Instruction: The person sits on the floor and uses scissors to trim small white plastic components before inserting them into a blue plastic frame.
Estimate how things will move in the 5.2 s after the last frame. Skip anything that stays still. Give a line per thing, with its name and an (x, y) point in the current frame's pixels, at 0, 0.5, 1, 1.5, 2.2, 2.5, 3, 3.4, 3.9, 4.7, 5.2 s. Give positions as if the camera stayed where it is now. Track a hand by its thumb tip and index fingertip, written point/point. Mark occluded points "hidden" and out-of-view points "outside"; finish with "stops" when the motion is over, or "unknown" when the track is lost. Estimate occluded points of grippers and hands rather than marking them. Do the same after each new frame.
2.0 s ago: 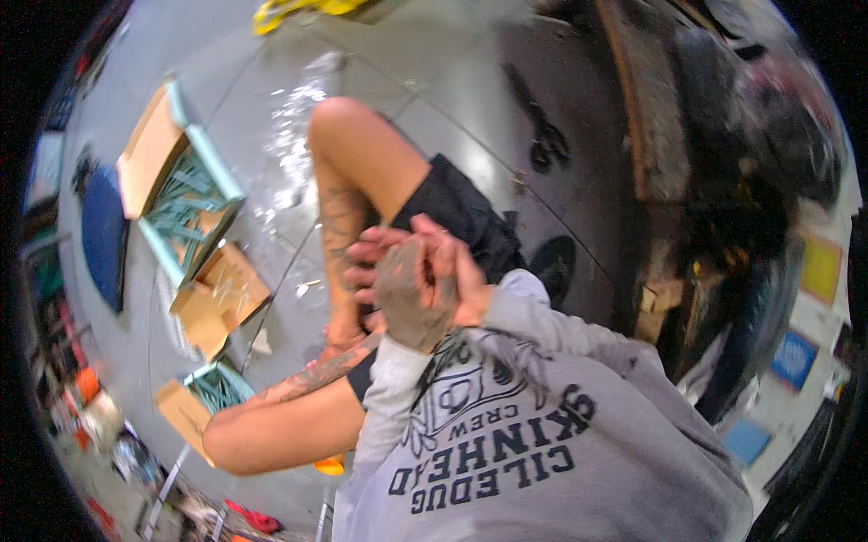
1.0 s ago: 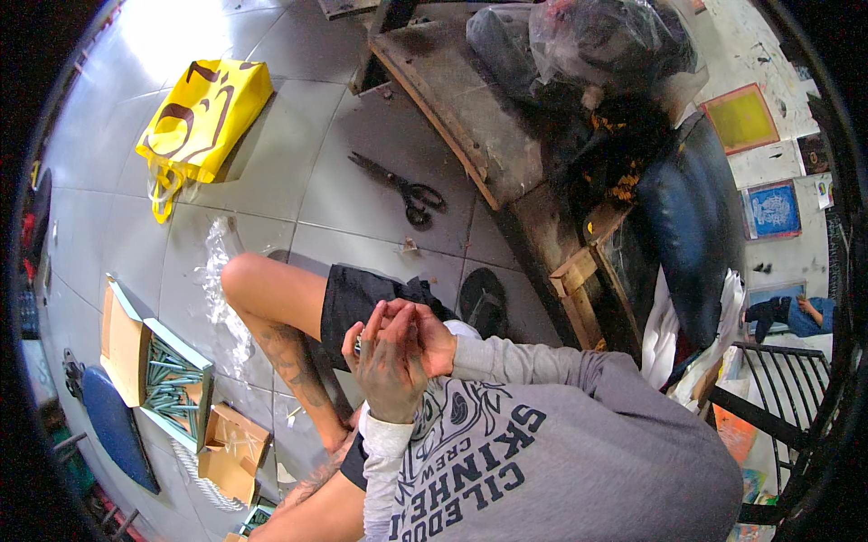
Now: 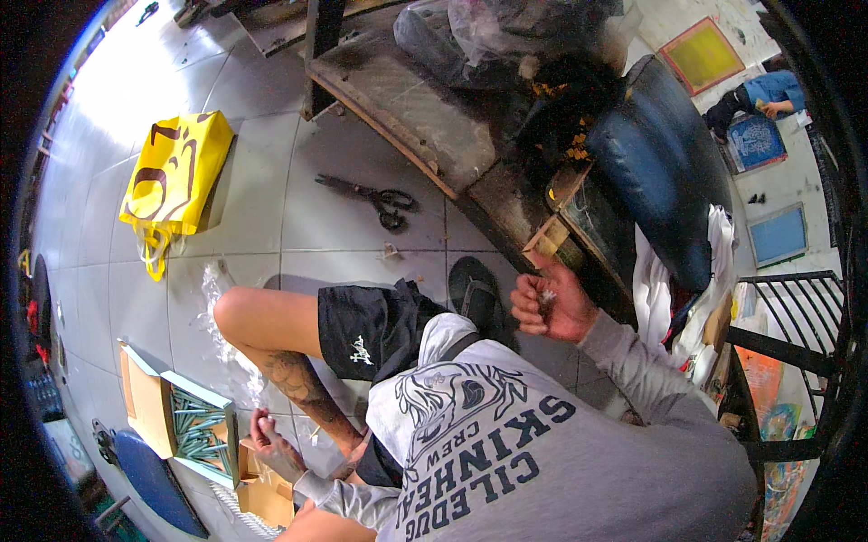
white paper sheet with black lettering: hidden hidden hidden hidden hidden (665, 467) (665, 467) (665, 467) (665, 467) (665, 467) (690, 404)
small wad of clear plastic scraps: (547, 297) (545, 303) hidden hidden hidden hidden hidden hidden hidden (402, 456) (394, 467)
small off-white paper scrap: (319, 492) (319, 492) (319, 492) (319, 492) (319, 492) (319, 492) (326, 502) (332, 511) (486, 462) hidden hidden
left hand: (263, 418)/(260, 409) (300, 409)/(301, 406) (306, 412)/(309, 410) (315, 422)/(315, 419) (318, 413)/(305, 405) outside (309, 483)/(310, 486) (336, 505)/(336, 499) (488, 471)/(483, 455) (462, 458)/(463, 448) (653, 420)/(675, 411)
right hand: (525, 267)/(536, 296) (520, 268)/(533, 299) (504, 256)/(508, 265) (477, 249)/(505, 251) (440, 236)/(451, 250) (405, 232)/(420, 236) (220, 404)/(228, 380) (289, 501)/(287, 483) (367, 506)/(366, 493) (409, 469)/(409, 460) (401, 476)/(403, 469)

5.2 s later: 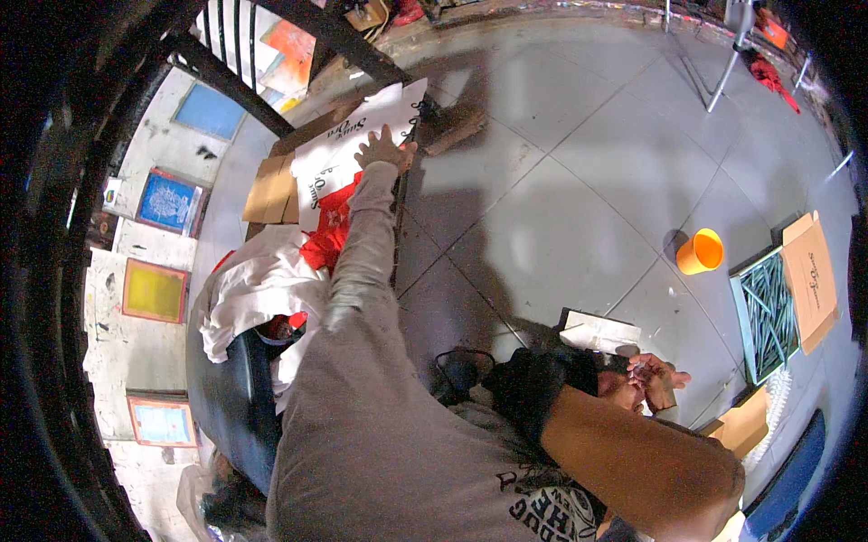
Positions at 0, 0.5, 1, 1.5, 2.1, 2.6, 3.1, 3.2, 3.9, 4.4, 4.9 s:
white paper sheet with black lettering: (355, 138) (392, 100) (392, 91) (686, 291) (680, 385) (658, 368) (602, 374) (590, 366) (563, 283) (394, 349) hidden
small wad of clear plastic scraps: (640, 370) (662, 358) (709, 316) (684, 260) hidden hidden hidden hidden hidden hidden hidden
left hand: (409, 145)/(382, 129) (373, 119)/(336, 111) (343, 84)/(359, 75) (619, 227)/(671, 232) (641, 317)/(666, 316) (655, 314)/(668, 306) (630, 326)/(640, 307) (612, 307)/(617, 289) (470, 295)/(492, 284) (382, 254)/(390, 242) (606, 358)/(605, 349)
right hand: (645, 357)/(638, 356) (662, 353)/(659, 349) (720, 314)/(719, 303) (701, 271)/(699, 255) (674, 279)/(685, 275) (683, 296)/(689, 280) (662, 334)/(646, 294) (656, 308)/(635, 283) (529, 345)/(504, 309) (534, 263)/(548, 261) (662, 343)/(638, 332)

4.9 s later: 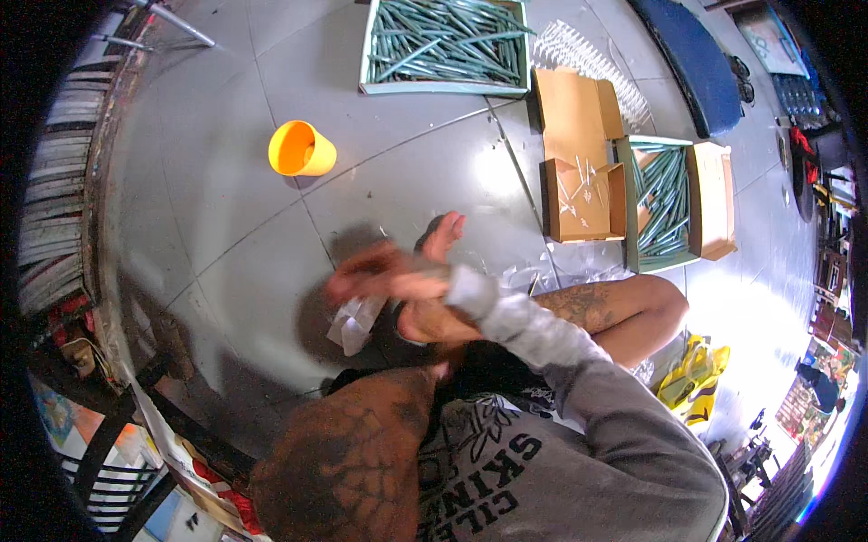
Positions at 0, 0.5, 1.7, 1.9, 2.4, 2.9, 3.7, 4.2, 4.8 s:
thin clear plastic strip with white tip: hidden hidden (527, 254) (510, 241) hidden hidden (455, 292) (452, 312) (449, 313)
left hand: (393, 303)/(386, 293) (429, 274)/(416, 269) (545, 243)/(537, 226) (532, 221)/(527, 221) (440, 199)/(451, 226) (434, 279)/(433, 288) (465, 278)/(466, 278) (470, 300)/(467, 297) (465, 304)/(463, 300)
right hand: (357, 286)/(347, 296) (630, 181)/(625, 178) (528, 248)/(526, 247) (511, 249)/(508, 248) (450, 272)/(457, 262) (453, 287)/(453, 277) (491, 283)/(478, 272) (480, 297)/(480, 291) (480, 305)/(477, 294)

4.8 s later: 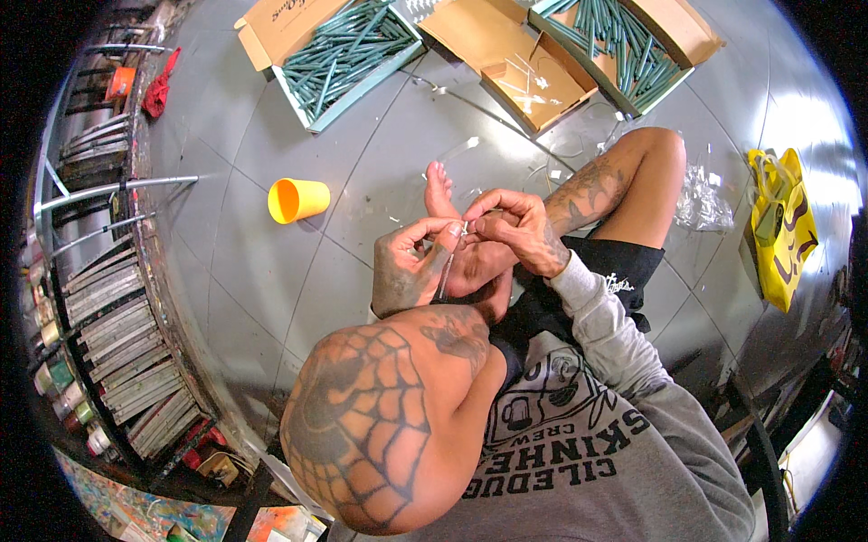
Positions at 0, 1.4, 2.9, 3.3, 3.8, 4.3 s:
thin clear plastic strip with white tip: (453, 247) (468, 239) stops
left hand: (456, 230)/(459, 229) (466, 234)/(464, 225) (464, 233)/(465, 228) (464, 233)/(464, 226) (468, 244)/(467, 229) (463, 237)/(463, 225)
right hand: (477, 224)/(472, 217) (486, 230)/(480, 221) (486, 242)/(482, 227) (484, 237)/(480, 226) (482, 248)/(484, 233) (486, 245)/(480, 229)

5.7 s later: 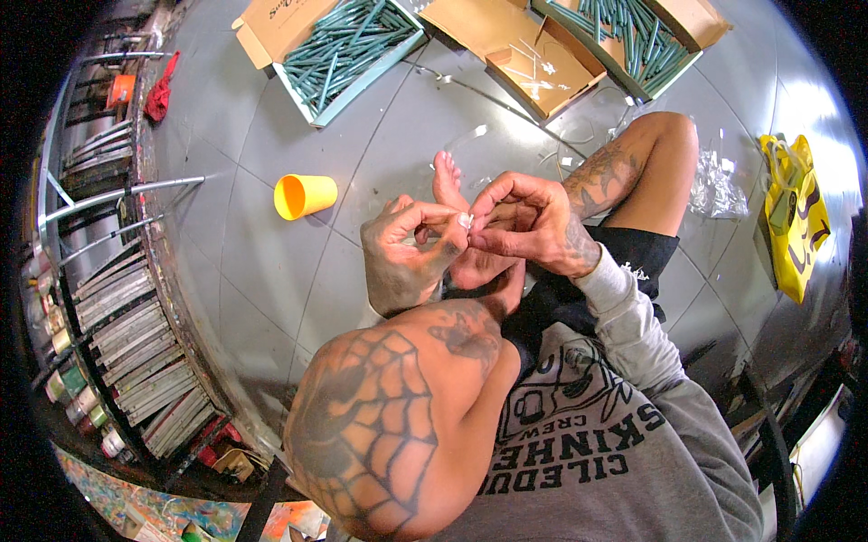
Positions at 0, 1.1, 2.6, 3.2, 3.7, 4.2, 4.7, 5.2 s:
thin clear plastic strip with white tip: (465, 224) (399, 234) hidden hidden hidden hidden hidden hidden
wooden toothpick: hidden hidden (584, 176) (639, 197) (816, 318) (805, 236) (773, 187) (767, 174)
left hand: (469, 225)/(458, 221) (395, 234)/(383, 223) (252, 118)/(274, 114) (517, 122)/(510, 96) unknown
right hand: (482, 241)/(483, 212) (419, 243)/(415, 221) (603, 212)/(599, 199) (566, 172)/(572, 166) unknown

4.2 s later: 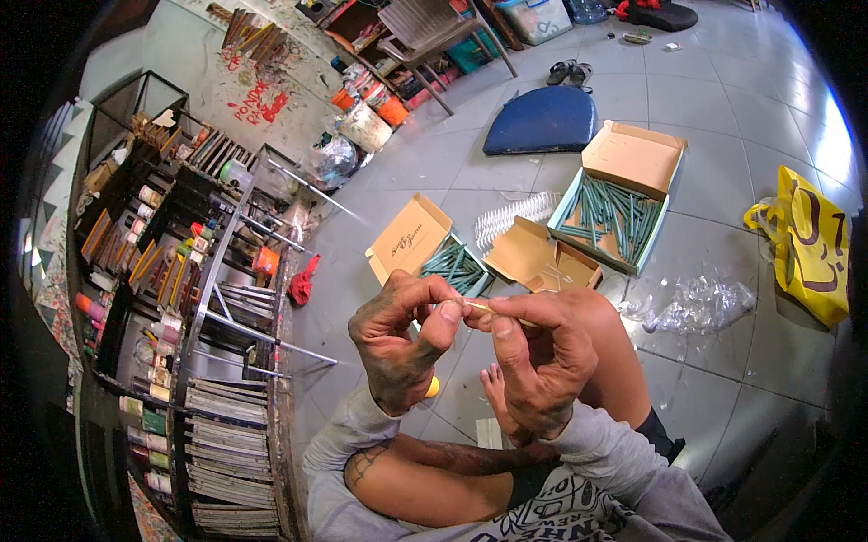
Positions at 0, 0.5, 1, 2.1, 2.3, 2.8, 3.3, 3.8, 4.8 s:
wooden toothpick: (480, 306) (476, 304) (479, 302) (495, 296) (485, 301) (482, 300) (486, 309) stops
left hand: (452, 309)/(454, 299) (458, 308)/(463, 302) (457, 305)/(461, 301) (471, 318)/(465, 304) (470, 315)/(465, 304) (464, 318)/(460, 308) (459, 322)/(454, 306) stops
right hand: (504, 323)/(500, 301) (497, 321)/(498, 302) (498, 318)/(500, 300) (494, 320)/(498, 299) (508, 315)/(519, 285) (527, 310)/(521, 286) (502, 318)/(496, 305) (501, 317)/(495, 306) (494, 323)/(493, 311)

